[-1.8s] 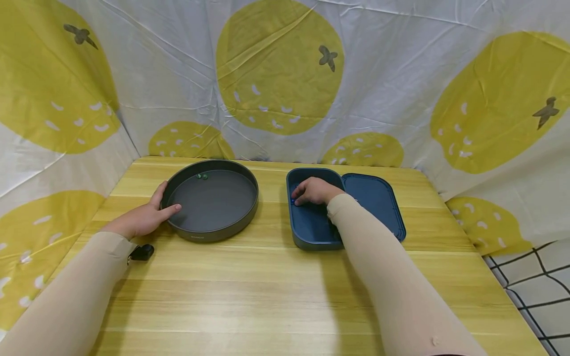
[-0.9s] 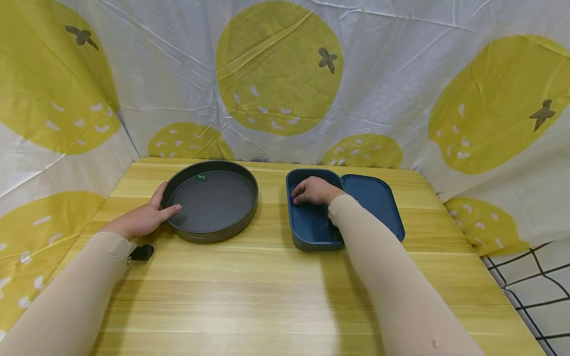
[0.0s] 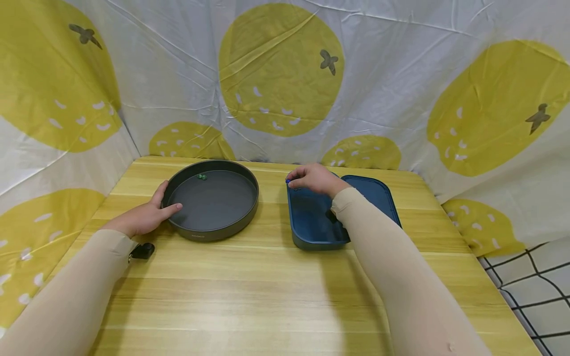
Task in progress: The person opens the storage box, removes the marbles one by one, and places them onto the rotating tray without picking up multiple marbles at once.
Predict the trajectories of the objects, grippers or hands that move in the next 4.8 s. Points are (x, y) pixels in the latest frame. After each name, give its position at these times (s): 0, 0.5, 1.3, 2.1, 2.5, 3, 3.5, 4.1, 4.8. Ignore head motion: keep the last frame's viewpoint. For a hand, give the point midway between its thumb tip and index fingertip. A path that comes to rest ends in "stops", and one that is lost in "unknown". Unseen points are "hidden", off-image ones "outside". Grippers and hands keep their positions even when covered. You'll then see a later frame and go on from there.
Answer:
dark blue marble: (288, 181) (267, 181) (242, 186) (188, 182) stops
right hand: (292, 183) (271, 183) (248, 189) (277, 179) (302, 183) (306, 191) (304, 194) (298, 199) (298, 201)

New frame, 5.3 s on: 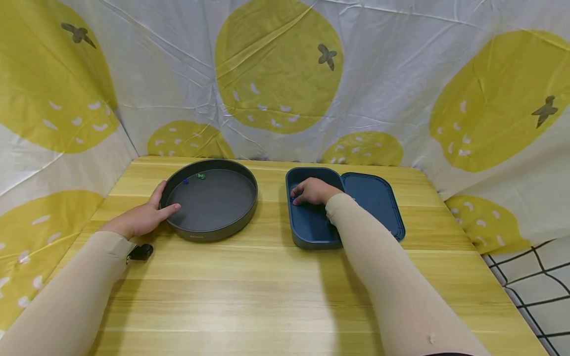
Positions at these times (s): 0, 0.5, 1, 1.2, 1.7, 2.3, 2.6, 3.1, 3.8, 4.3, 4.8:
clear bluish marble: (293, 200) (293, 200) (294, 200) (293, 196) (286, 182) (260, 180) (248, 184) (239, 185) (236, 183) (229, 184) (194, 182)
right hand: (298, 201) (298, 201) (299, 200) (298, 196) (291, 181) (266, 182) (255, 184) (247, 187) (243, 185) (236, 186) (251, 177)

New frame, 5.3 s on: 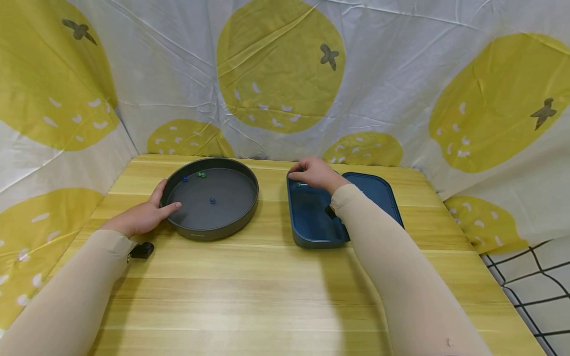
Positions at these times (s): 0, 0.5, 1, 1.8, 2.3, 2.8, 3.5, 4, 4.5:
yellow-green marble: (300, 184) (300, 184) (300, 184) (293, 197) (292, 204) (292, 204) (295, 205) (299, 200) (295, 187)
right hand: (295, 175) (305, 185) (306, 189) (301, 199) (299, 204) (298, 205) (299, 207) (304, 201) (298, 189)

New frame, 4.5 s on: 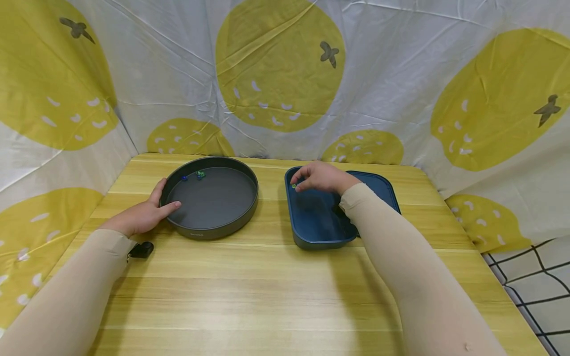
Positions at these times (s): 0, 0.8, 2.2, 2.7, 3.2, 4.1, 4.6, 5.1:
yellow-green marble: (294, 186) (260, 181) (194, 175) stops
right hand: (298, 188) (264, 183) (246, 183) (289, 176) (305, 185) (305, 186) (308, 190) (307, 192)

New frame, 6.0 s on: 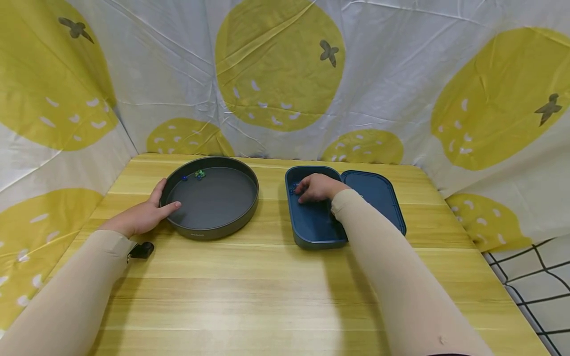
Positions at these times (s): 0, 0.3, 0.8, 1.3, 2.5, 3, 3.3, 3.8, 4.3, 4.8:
clear teal marble: hidden hidden hidden hidden (293, 202) (293, 203) (293, 203) (295, 202) (299, 196) (302, 208)

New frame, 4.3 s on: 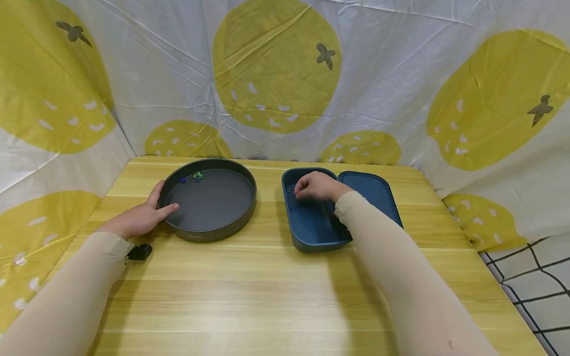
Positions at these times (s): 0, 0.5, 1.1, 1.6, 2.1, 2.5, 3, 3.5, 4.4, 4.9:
clear teal marble: (297, 197) (299, 208) (303, 223) (303, 223) (298, 216) (294, 215) (295, 198) (243, 184) (195, 198) (195, 198)
right hand: (302, 198) (307, 195) (303, 202) (314, 212) (305, 218) (300, 218) (300, 200) (249, 187) (302, 194) (298, 196)

